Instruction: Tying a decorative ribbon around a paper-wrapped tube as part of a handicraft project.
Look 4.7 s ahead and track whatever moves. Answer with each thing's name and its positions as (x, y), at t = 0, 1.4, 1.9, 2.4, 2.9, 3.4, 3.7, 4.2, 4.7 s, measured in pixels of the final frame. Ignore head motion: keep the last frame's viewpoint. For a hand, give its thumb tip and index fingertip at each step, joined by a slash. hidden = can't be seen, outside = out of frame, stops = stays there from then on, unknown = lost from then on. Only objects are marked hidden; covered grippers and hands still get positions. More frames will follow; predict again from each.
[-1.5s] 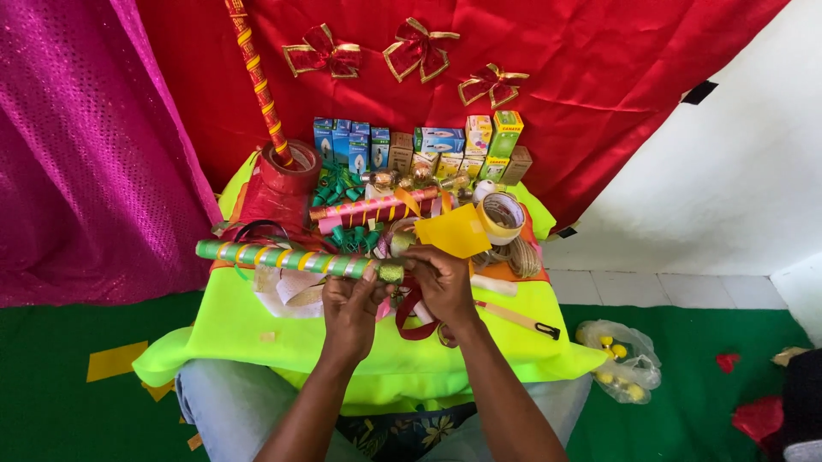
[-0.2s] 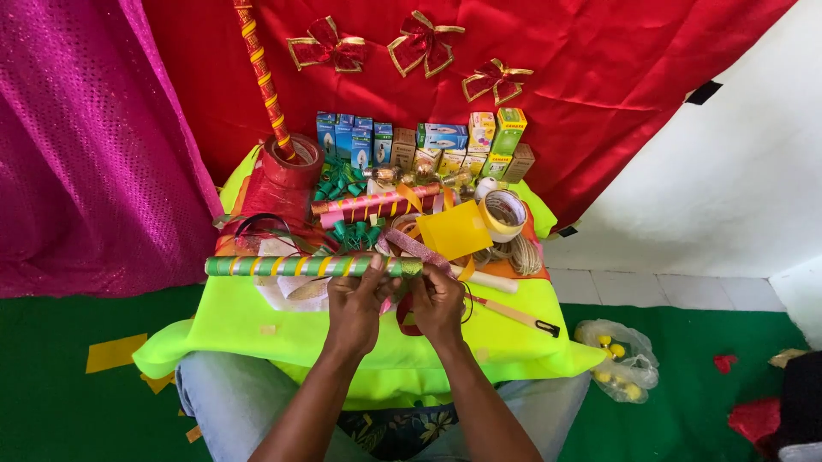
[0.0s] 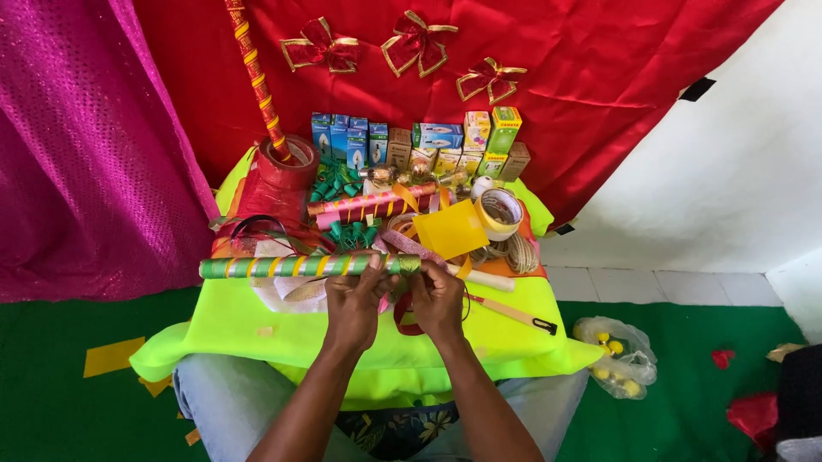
green paper-wrapped tube with yellow spiral: (310, 266) (313, 262) (298, 273) (306, 280) (312, 272) (308, 274) (305, 267) (291, 261) (250, 244)
green glitter ribbon: (407, 264) (421, 264) (418, 259) (410, 258) (437, 253) (428, 257) (430, 263) (414, 267) (369, 247)
left hand: (378, 263)/(385, 264) (378, 279)/(384, 276) (364, 259)/(373, 251) (381, 269)/(379, 260) (386, 269)/(383, 260) (379, 254)/(376, 245) (380, 250)/(382, 241) (353, 238)/(367, 234) (303, 208)/(314, 203)
right hand: (414, 274)/(403, 283) (445, 260)/(433, 244) (438, 276)/(440, 240) (411, 282)/(420, 242) (452, 262)/(455, 231) (443, 271)/(445, 234) (444, 277)/(444, 240) (435, 281)/(434, 251) (409, 329)/(404, 281)

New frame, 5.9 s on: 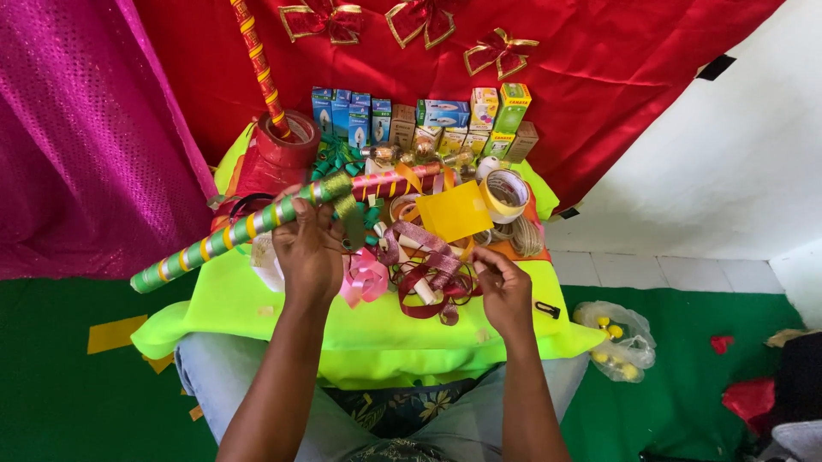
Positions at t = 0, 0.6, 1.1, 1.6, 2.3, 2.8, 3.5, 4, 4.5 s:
green paper-wrapped tube with yellow spiral: (243, 231) (305, 250) (302, 250) (283, 247) (290, 250) (296, 252) (303, 252) (310, 253) (317, 252)
green glitter ribbon: (348, 212) (410, 258) (412, 270) (387, 251) (390, 258) (394, 261) (399, 261) (407, 270) (418, 275)
left hand: (297, 199)/(305, 186) (371, 236)/(382, 225) (365, 235)/(379, 227) (342, 230)/(356, 229) (348, 232)/(361, 233) (355, 233)/(368, 239) (361, 236)/(379, 233) (373, 247)/(381, 267) (387, 255)/(389, 288)
right hand: (478, 264)/(474, 250) (435, 271)/(435, 259) (439, 276)/(429, 275) (468, 264)/(469, 261) (484, 282)/(481, 279) (491, 306)/(477, 308) (506, 286)/(500, 281) (405, 302)/(405, 301) (426, 302)/(419, 296)

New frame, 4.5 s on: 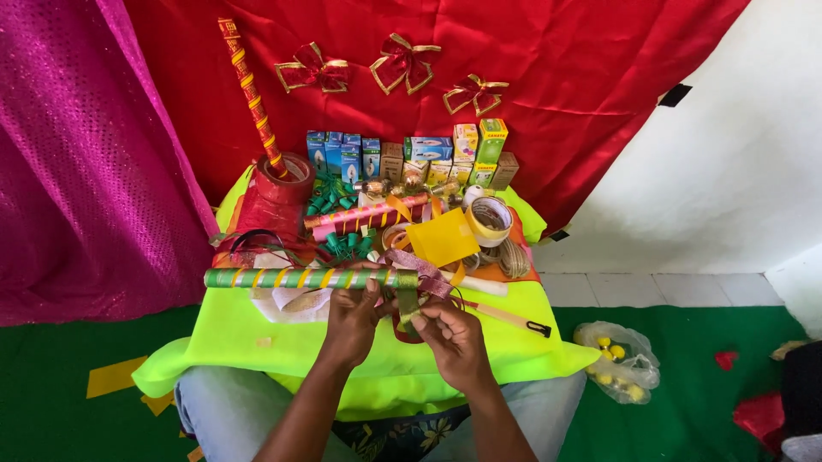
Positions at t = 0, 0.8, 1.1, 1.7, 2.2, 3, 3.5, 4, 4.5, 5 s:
green paper-wrapped tube with yellow spiral: (311, 278) (325, 283) (322, 283) (325, 285) (319, 279) (320, 284) (321, 285) (323, 288) (324, 291) (326, 295)
green glitter ribbon: (407, 296) (411, 293) (409, 299) (416, 306) (408, 318) (407, 316) (412, 310) (415, 311) (414, 296) (413, 307)
left hand: (378, 279)/(381, 310) (383, 295)/(392, 289) (376, 288)/(393, 282) (389, 298)/(400, 300) (382, 291)/(352, 327) (384, 293)/(360, 331) (385, 295)/(366, 335) (387, 297)/(377, 336) (392, 300)/(389, 336) (396, 305)/(403, 327)
right hand: (415, 322)/(409, 317) (441, 303)/(418, 287) (430, 310)/(412, 288) (418, 316)/(406, 307) (412, 324)/(413, 331) (421, 329)/(411, 312) (423, 331)/(412, 311) (424, 334)/(418, 307) (437, 314)/(436, 292) (423, 305)/(422, 303)

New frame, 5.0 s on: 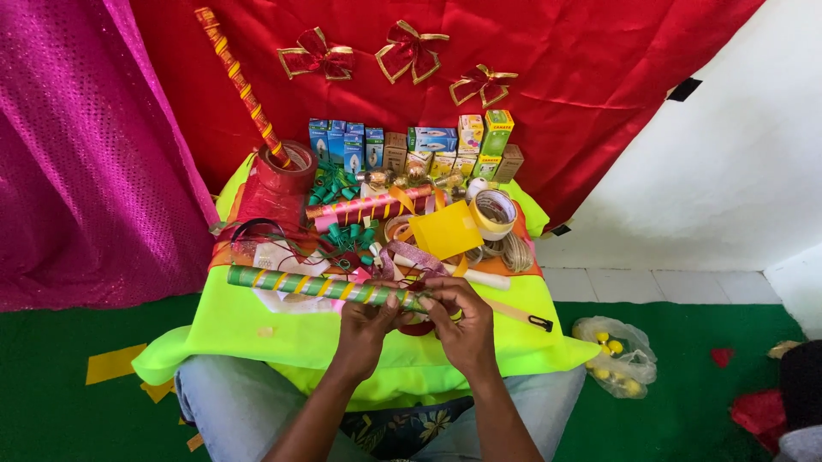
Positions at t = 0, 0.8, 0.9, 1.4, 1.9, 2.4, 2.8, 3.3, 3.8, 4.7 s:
green paper-wrapped tube with yellow spiral: (329, 289) (331, 288) (332, 289) (334, 299) (332, 308) (333, 307) (338, 303) (347, 298) (355, 281) (355, 253)
green glitter ribbon: (416, 302) (415, 298) (416, 299) (421, 299) (422, 301) (427, 303) (429, 316) (436, 327) (430, 328) (416, 323)
left hand: (399, 299)/(405, 322) (398, 295)/(404, 321) (397, 296)/(408, 317) (404, 306)/(409, 302) (402, 312)/(406, 299) (403, 316)/(402, 300) (405, 320)/(403, 303) (410, 326)/(408, 300) (402, 313)/(401, 290) (385, 280)/(392, 252)
right hand: (426, 300)/(425, 298) (425, 302)/(422, 297) (426, 301)/(423, 298) (430, 296)/(432, 298) (431, 298)/(433, 300) (434, 300)/(439, 297) (436, 305)/(441, 302) (436, 308)/(434, 296) (432, 306)/(431, 306) (418, 324)/(417, 312)

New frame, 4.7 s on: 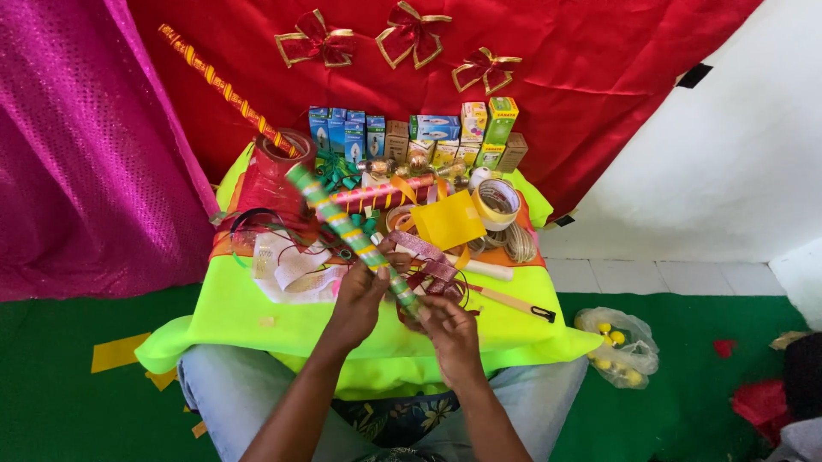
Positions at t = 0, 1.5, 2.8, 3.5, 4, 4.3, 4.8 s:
green paper-wrapped tube with yellow spiral: (356, 241) (384, 266) (337, 251) (370, 273) (330, 245) (355, 293) (352, 321)
green glitter ribbon: (417, 312) (392, 344) (364, 336) (405, 344) (330, 315) (289, 299) (282, 297)
left hand: (386, 268)/(393, 241) (383, 270)/(406, 260) (313, 239)/(357, 252) (357, 258)/(378, 243) (335, 253)/(340, 239) (376, 293)/(377, 268) (380, 315)/(385, 313)
right hand: (419, 313)/(418, 301) (383, 333)/(389, 317) (442, 314)/(434, 304) (386, 335)/(397, 316) (435, 313)/(437, 302) (455, 308)/(455, 302) (461, 285)/(459, 279)

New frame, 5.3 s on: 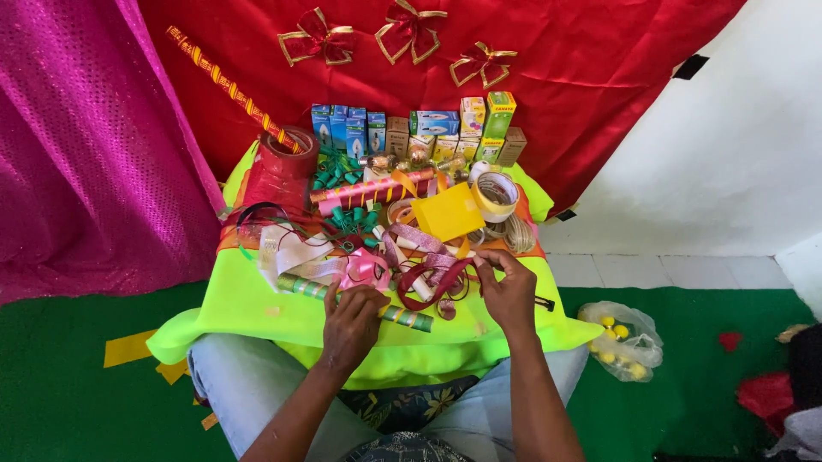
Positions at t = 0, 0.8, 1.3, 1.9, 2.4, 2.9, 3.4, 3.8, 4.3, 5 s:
green paper-wrapped tube with yellow spiral: (353, 303) (361, 279) stops
green glitter ribbon: (285, 282) (297, 262) stops
dark red satin ribbon: (430, 284) (436, 275) (451, 265) (479, 222) (479, 212) (465, 232) (438, 250) (410, 246) (395, 252) (431, 267)
left hand: (381, 303)/(388, 303) (382, 303)/(390, 303) (380, 303)/(389, 304) (380, 302)/(390, 302) (390, 308)/(392, 278) (406, 307)/(396, 283) (425, 260)/(430, 252) (394, 214)/(392, 221) (385, 199)/(398, 223) (443, 255)/(453, 246)
right hand: (480, 259)/(476, 256) (472, 264)/(467, 256) (500, 259)/(492, 252) (548, 224)/(538, 227) (526, 242)/(522, 250) (503, 253)/(501, 260) (469, 259)/(466, 265) (449, 256)/(437, 248) (442, 259)/(429, 239) (450, 252)/(435, 243)

